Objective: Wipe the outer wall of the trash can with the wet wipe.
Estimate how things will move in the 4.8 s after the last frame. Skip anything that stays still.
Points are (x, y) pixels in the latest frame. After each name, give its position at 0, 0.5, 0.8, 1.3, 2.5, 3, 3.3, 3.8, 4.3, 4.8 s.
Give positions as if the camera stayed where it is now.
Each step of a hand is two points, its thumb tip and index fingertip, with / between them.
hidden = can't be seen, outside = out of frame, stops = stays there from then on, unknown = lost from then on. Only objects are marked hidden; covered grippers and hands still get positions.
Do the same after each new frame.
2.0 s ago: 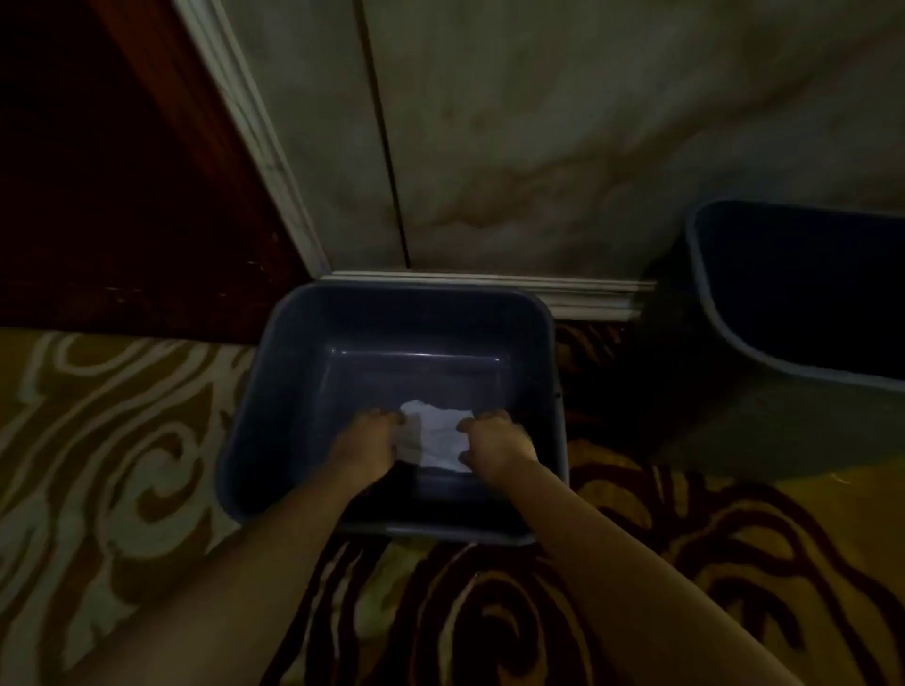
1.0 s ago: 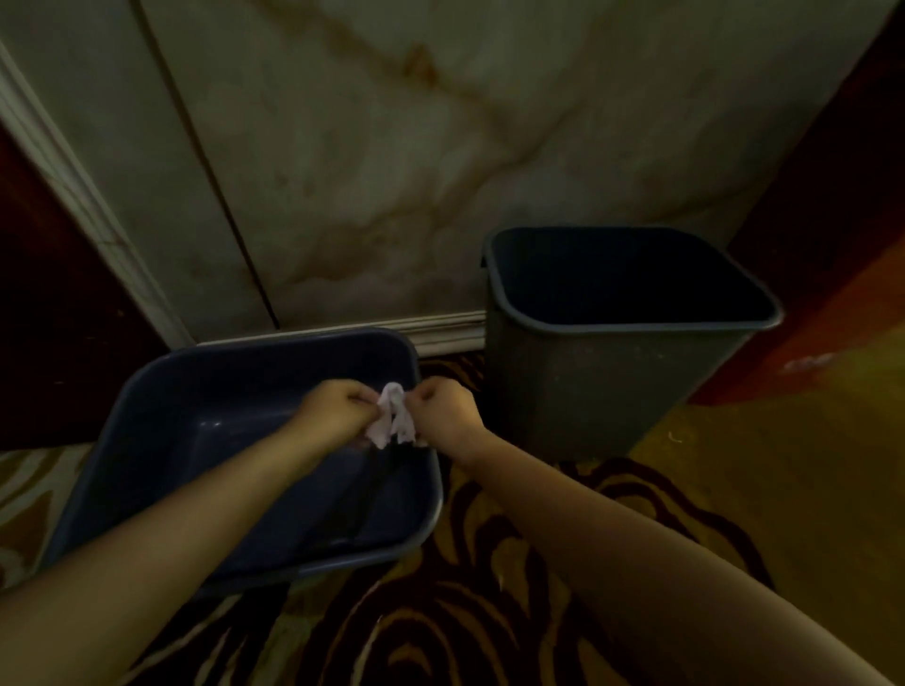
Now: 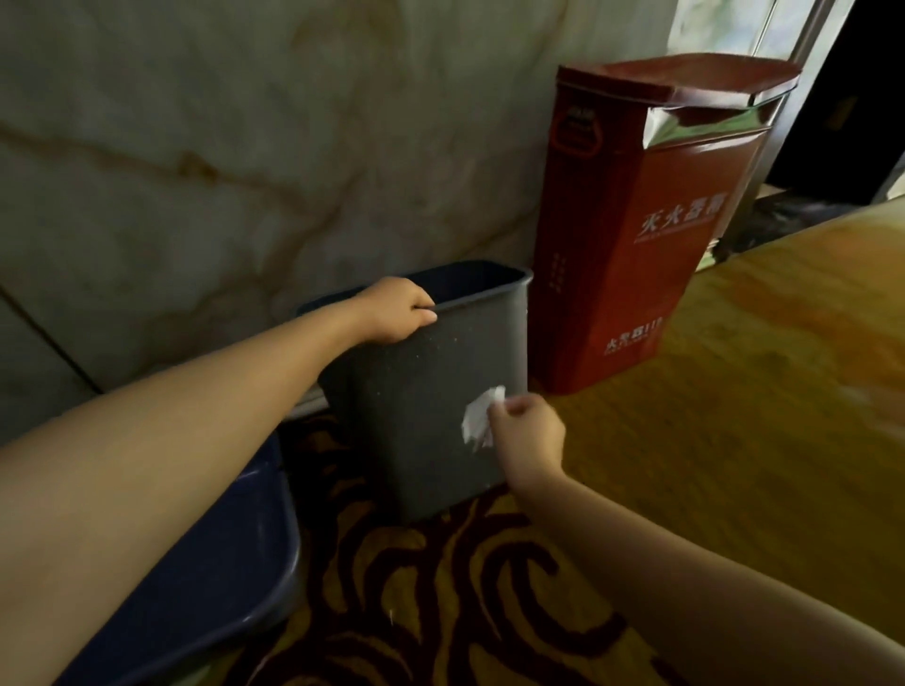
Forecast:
white wet wipe: (481, 417) (466, 270) (502, 323) (488, 374) (494, 405) (413, 394) (529, 465) (443, 399) (598, 476) (456, 358)
gray plastic trash can: (431, 389) (458, 417) (458, 420) (450, 433) (454, 428) (474, 427) (453, 422) (461, 422) (460, 428) (462, 435)
left hand: (435, 312)/(435, 318) (422, 302)/(432, 315) (417, 312)/(431, 324) (405, 345)/(402, 348) (431, 331)/(435, 346) (451, 329)/(445, 342) (435, 327)/(440, 342) (448, 325)/(435, 338) (451, 328)/(452, 337) (444, 336)/(454, 356)
right hand: (499, 393)/(495, 403) (472, 267)/(474, 280) (509, 321)/(510, 308) (491, 364)/(484, 359) (492, 408)/(488, 400) (407, 392)/(404, 385) (528, 466)/(527, 458) (442, 403)/(438, 396) (606, 461)/(602, 468) (463, 354)/(456, 350)

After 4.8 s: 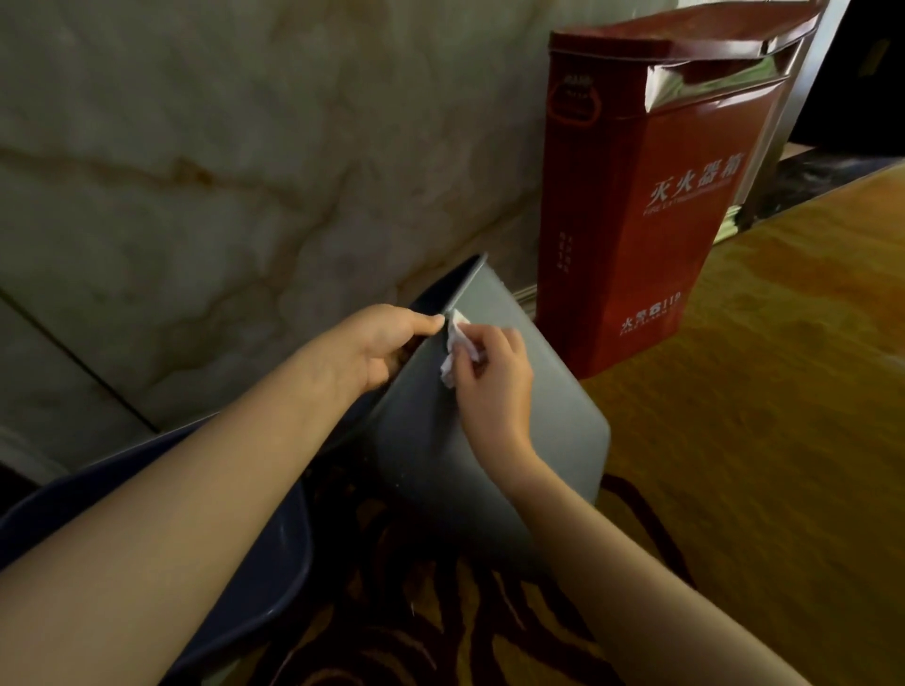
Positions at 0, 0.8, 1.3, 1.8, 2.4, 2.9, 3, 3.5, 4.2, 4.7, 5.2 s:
white wet wipe: (457, 347) (565, 478) (576, 501) (571, 486) (524, 280) (612, 343) (576, 319) (544, 286) (584, 367) (475, 345) (539, 318)
gray plastic trash can: (474, 424) (469, 415) (477, 423) (492, 391) (488, 404) (485, 402) (493, 405) (506, 408) (484, 415) (500, 414) (509, 384)
left hand: (444, 325)/(455, 344) (450, 317)/(466, 315) (503, 249)/(490, 327) (488, 278)/(489, 288) (474, 329)/(503, 302) (469, 337)/(499, 308) (479, 335)/(513, 309) (511, 337)/(548, 302) (507, 239)/(513, 275) (519, 266)/(529, 281) (486, 240)/(507, 257)
right hand: (464, 342)/(456, 339) (558, 480)/(557, 474) (568, 507)/(571, 496) (571, 486)/(570, 486) (531, 273)/(533, 256) (620, 333)/(619, 329) (584, 313)/(582, 301) (549, 298)/(554, 276) (587, 360)/(583, 352) (473, 366)/(471, 343) (536, 317)/(535, 299)

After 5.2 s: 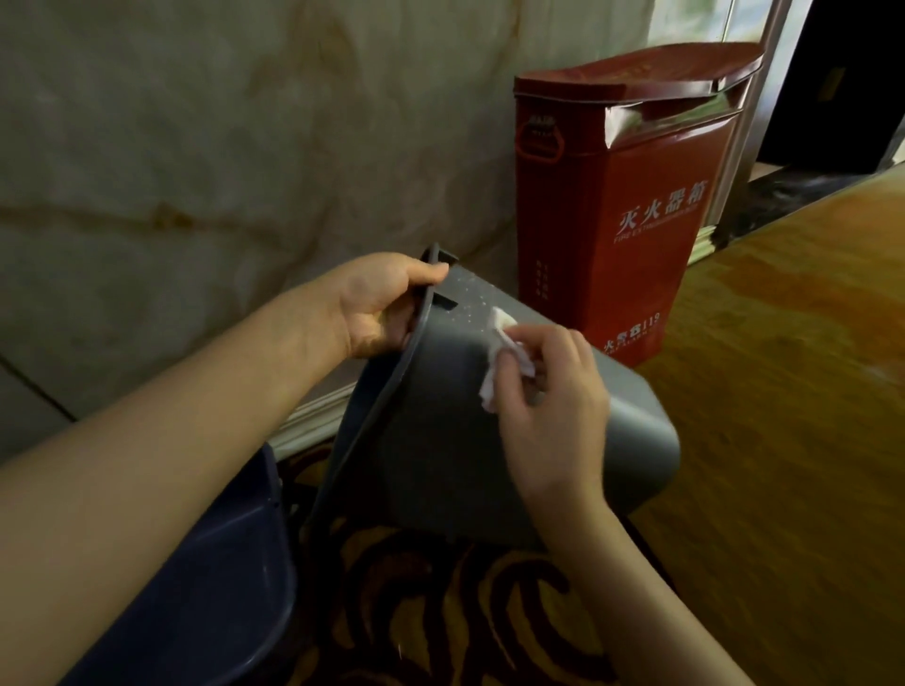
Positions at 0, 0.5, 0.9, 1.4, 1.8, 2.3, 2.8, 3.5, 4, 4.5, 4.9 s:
white wet wipe: (502, 354) (580, 420) (437, 382) (627, 423) (448, 421) (562, 373) (532, 351) (638, 444) (521, 383) (440, 437) (604, 477)
gray plastic trash can: (481, 417) (502, 414) (520, 417) (499, 425) (516, 417) (518, 418) (514, 422) (500, 441) (503, 455) (520, 450) (507, 457)
left hand: (453, 277)/(473, 292) (419, 361)/(448, 375) (422, 367)/(453, 374) (409, 367)/(441, 370) (419, 363)/(447, 377) (431, 364)/(463, 358) (432, 367)/(463, 366) (438, 304)/(458, 341) (431, 318)/(468, 355) (437, 315)/(468, 346) (431, 324)/(461, 363)
right hand: (499, 353)/(496, 336) (576, 420)/(582, 411) (436, 369)/(432, 364) (627, 413)/(628, 410) (445, 423)/(443, 405) (565, 366)/(562, 363) (539, 343)/(540, 334) (643, 434)/(643, 424) (523, 386)/(522, 370) (442, 444)/(434, 426) (603, 506)/(607, 476)

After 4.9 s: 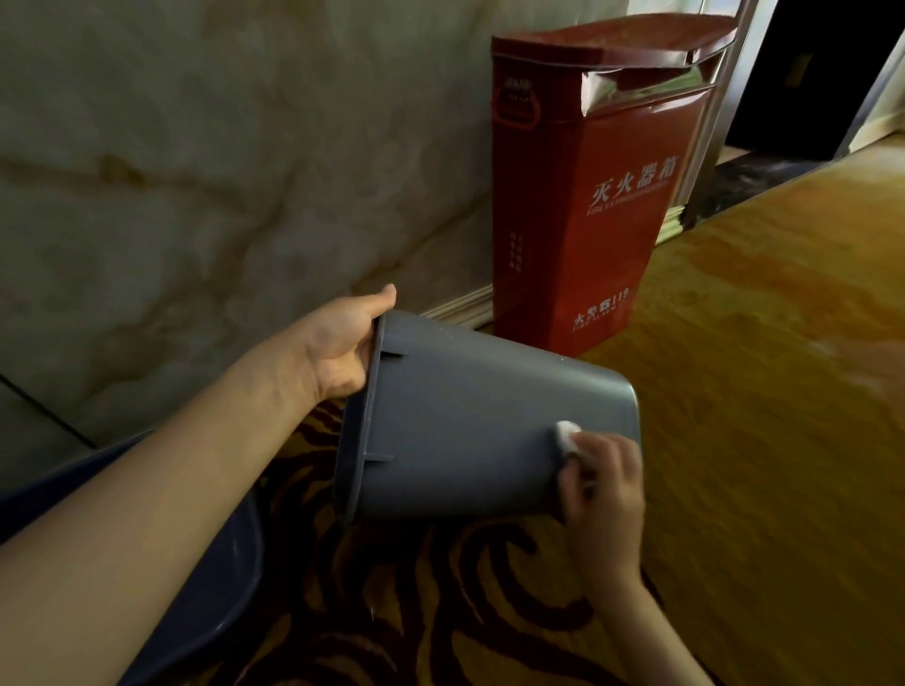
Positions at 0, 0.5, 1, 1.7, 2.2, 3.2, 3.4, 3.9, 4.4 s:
white wet wipe: (570, 440) (436, 337) (577, 449) (426, 420) (540, 444) (512, 437) (511, 442) (497, 386) (449, 388)
gray plastic trash can: (478, 421) (494, 426) (428, 407) (419, 419) (408, 425) (409, 420) (406, 405) (446, 394) (437, 432)
left hand: (402, 290)/(433, 329) (421, 291)/(458, 340) (402, 326)/(428, 362) (383, 338)/(418, 361) (382, 370)/(406, 378) (373, 341)/(389, 342) (392, 329)/(406, 327) (417, 330)/(439, 327) (433, 372)/(458, 375)
right hand: (569, 468)/(573, 439) (449, 353)/(442, 337) (583, 440)/(584, 435) (421, 432)/(415, 414) (542, 441)/(539, 433) (511, 434)/(505, 427) (513, 435)/(508, 425) (495, 382)/(491, 371) (450, 382)/(446, 369)

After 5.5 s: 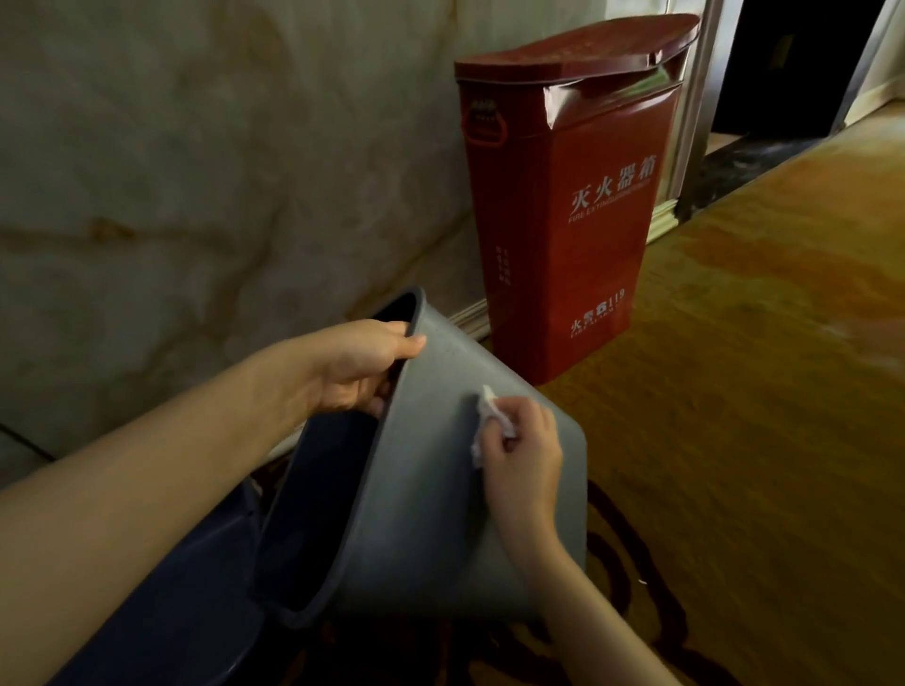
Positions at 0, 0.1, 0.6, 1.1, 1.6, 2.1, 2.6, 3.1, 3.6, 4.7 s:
white wet wipe: (488, 420) (540, 434) (464, 383) (473, 369) (413, 392) (492, 389) (508, 376) (517, 420) (408, 360) (435, 327)
gray plastic trash can: (424, 474) (423, 475) (415, 438) (412, 438) (410, 436) (397, 441) (393, 448) (398, 443) (425, 411) (434, 414)
left hand: (425, 342)/(446, 352) (424, 345)/(445, 353) (436, 354)/(465, 357) (428, 355)/(449, 352) (428, 353)/(442, 387) (387, 359)/(418, 364) (362, 339)/(394, 374) (404, 296)/(420, 315) (385, 324)/(430, 357) (392, 327)/(429, 343)
right hand: (489, 415)/(486, 406) (541, 424)/(539, 418) (468, 381)/(469, 367) (479, 366)/(480, 356) (411, 393)/(415, 377) (498, 383)/(498, 375) (515, 368)/(508, 358) (517, 412)/(516, 401) (409, 351)/(399, 338) (444, 319)/(432, 313)

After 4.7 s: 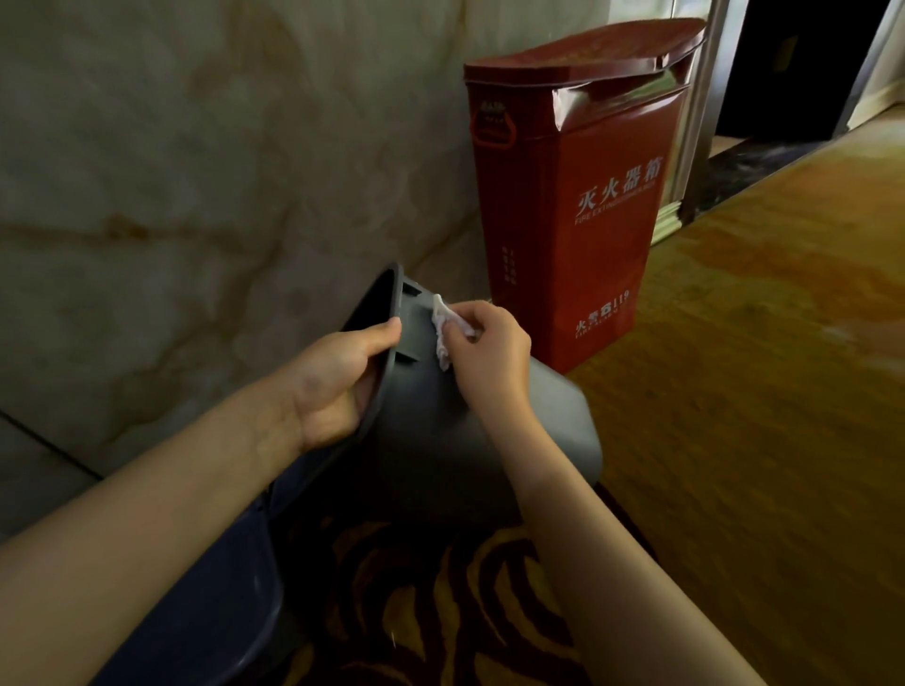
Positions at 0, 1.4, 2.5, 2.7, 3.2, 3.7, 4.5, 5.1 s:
white wet wipe: (445, 325) (519, 414) (463, 433) (451, 461) (354, 424) (410, 439) (365, 422) (399, 429)
gray plastic trash can: (445, 410) (443, 403) (432, 418) (432, 429) (427, 421) (415, 413) stops
left hand: (404, 325)/(441, 341) (404, 294)/(427, 314) (374, 275)/(394, 302) (369, 290)/(384, 309) (377, 309)/(390, 320) (383, 303)/(401, 316) (381, 299)/(402, 313) (374, 303)/(399, 317)
right hand: (455, 318)/(443, 311) (521, 415)/(523, 399) (459, 443)/(454, 428) (445, 468)/(443, 450) (350, 421)/(346, 406) (411, 445)/(407, 432) (359, 424)/(351, 415) (402, 432)/(396, 424)

